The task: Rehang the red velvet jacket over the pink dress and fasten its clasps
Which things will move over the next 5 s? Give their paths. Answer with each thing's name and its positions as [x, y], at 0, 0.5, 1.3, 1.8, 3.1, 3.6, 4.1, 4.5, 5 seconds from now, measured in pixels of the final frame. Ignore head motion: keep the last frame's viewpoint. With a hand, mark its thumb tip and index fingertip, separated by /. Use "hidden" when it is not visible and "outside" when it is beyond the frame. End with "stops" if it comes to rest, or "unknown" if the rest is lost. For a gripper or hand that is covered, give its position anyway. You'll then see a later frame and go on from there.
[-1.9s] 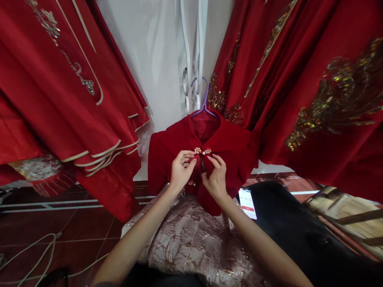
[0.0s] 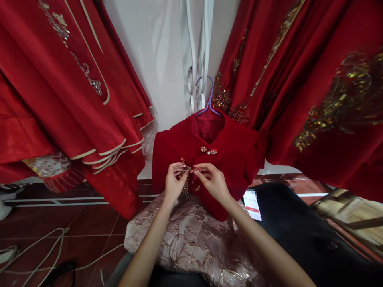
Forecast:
left hand: [188, 171]/[182, 165] [189, 169]/[185, 164] [181, 171]/[180, 168] [193, 188]/[192, 184] [201, 193]/[198, 179] [202, 190]/[200, 180] [196, 185]/[195, 183] stops
right hand: [197, 171]/[195, 168] [191, 164]/[189, 162] [196, 169]/[192, 166] [198, 187]/[200, 186] [208, 183]/[213, 183] [208, 183]/[213, 183] [202, 183]/[207, 184] [200, 183]/[201, 182] [201, 183]/[199, 182]

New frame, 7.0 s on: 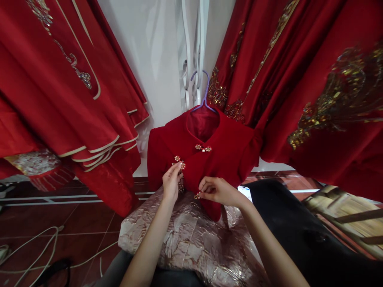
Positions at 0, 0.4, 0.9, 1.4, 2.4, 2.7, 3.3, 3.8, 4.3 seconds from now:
red velvet jacket: [203, 158] [203, 159] [204, 159] [205, 159] [205, 152] [202, 130] stops
left hand: [180, 166]/[180, 163] [192, 158]/[193, 158] [201, 153]/[204, 148] [206, 151]/[205, 148] [171, 141]/[171, 132] [154, 115]/[157, 116] [160, 121]/[161, 120] [157, 121]/[157, 120] [159, 123]/[159, 124]
right hand: [200, 196]/[200, 192] [207, 205]/[207, 200] [213, 208]/[210, 203] [212, 208]/[210, 203] [212, 141]/[228, 126] [221, 123]/[244, 103] [243, 140]/[235, 126] [273, 125]/[260, 116] [249, 137]/[244, 124]

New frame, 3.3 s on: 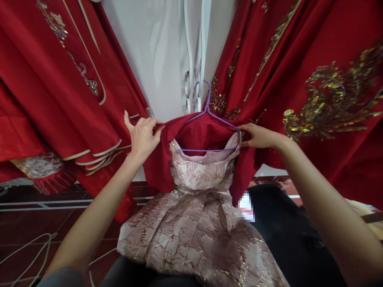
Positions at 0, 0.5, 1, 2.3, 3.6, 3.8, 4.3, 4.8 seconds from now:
red velvet jacket: [202, 136] [205, 137] [204, 136] [155, 164] [160, 169] [161, 167] [147, 176] [169, 186]
pink brocade dress: [200, 219] [200, 219] [200, 219] [199, 216] [201, 216] [202, 217] [200, 220] [204, 227]
left hand: [163, 126]/[164, 125] [160, 126]/[160, 125] [162, 128]/[162, 129] [142, 146]/[148, 146] [168, 137]/[171, 136] [167, 135]/[167, 133] [143, 155]/[143, 152] [184, 161]/[190, 163]
right hand: [241, 145]/[234, 131] [270, 131]/[258, 123] [247, 142]/[243, 130] [232, 130]/[231, 126] [247, 136]/[244, 135] [250, 134]/[247, 133] [262, 158]/[261, 161] [269, 165]/[263, 161]

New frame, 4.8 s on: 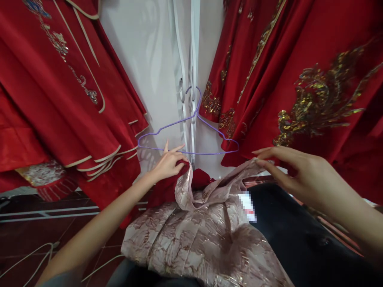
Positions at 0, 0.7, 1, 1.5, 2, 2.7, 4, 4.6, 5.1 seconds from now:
red velvet jacket: [168, 188] [165, 189] [164, 189] [164, 190] [165, 194] [153, 175] [151, 173] [155, 170] [151, 172]
pink brocade dress: [202, 227] [198, 226] [198, 226] [197, 227] [201, 227] [196, 214] [199, 215] [200, 212] [203, 210]
left hand: [181, 163]/[187, 165] [172, 171]/[176, 172] [172, 171]/[176, 172] [170, 170]/[175, 172] [187, 178]/[192, 180] [152, 148]/[153, 147] [150, 149]/[153, 148] [164, 140]/[167, 139] [140, 141]/[140, 140]
right hand: [259, 162]/[254, 159] [278, 147]/[280, 149] [277, 144]/[277, 145] [282, 143]/[283, 143] unknown

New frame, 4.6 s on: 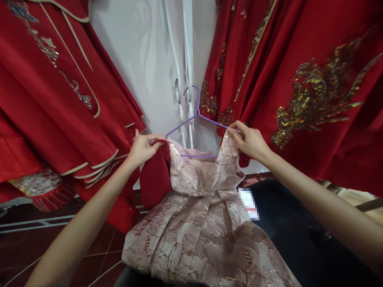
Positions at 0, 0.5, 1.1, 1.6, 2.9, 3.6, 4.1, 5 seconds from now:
red velvet jacket: [155, 174] [152, 175] [160, 163] [174, 141] [201, 147] [193, 148] [200, 163] [200, 165]
pink brocade dress: [202, 219] [204, 217] [202, 217] [196, 238] stops
left hand: [163, 143]/[166, 141] [138, 144]/[139, 143] [161, 127]/[162, 125] [166, 112]/[168, 108] [144, 137]/[144, 132] [174, 138]/[171, 141] [190, 160]/[192, 148] [197, 158]/[195, 156]
right hand: [229, 130]/[229, 132] [228, 131]/[227, 135] [226, 129]/[229, 135] [197, 149]/[198, 148] [253, 137]/[250, 128] [203, 159]/[211, 155] [197, 162]/[203, 157] [199, 155]/[201, 154]

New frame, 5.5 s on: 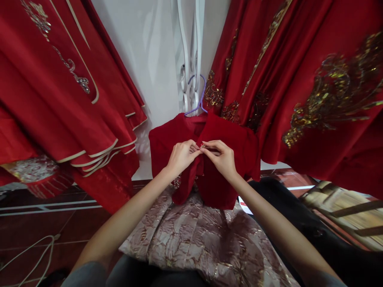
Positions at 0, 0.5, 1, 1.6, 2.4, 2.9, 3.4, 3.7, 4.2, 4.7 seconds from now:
red velvet jacket: [203, 159] [203, 160] [203, 159] [202, 159] [197, 151] [197, 151] [198, 150] [198, 152] stops
left hand: [202, 151]/[199, 151] [200, 150]/[200, 150] [199, 148]/[200, 149] [200, 151]/[199, 150] [206, 160]/[206, 155] [212, 168]/[215, 162] [198, 159]/[211, 157] [198, 172]/[198, 168] [196, 174]/[197, 171] [193, 173]/[187, 167]
right hand: [204, 149]/[203, 145] [204, 150]/[202, 145] [204, 149]/[203, 144] [205, 160]/[209, 141] [204, 170]/[213, 158] [236, 157]/[241, 154] [216, 176]/[221, 160] [202, 175]/[204, 168] [200, 174]/[201, 171] [200, 170]/[199, 167]

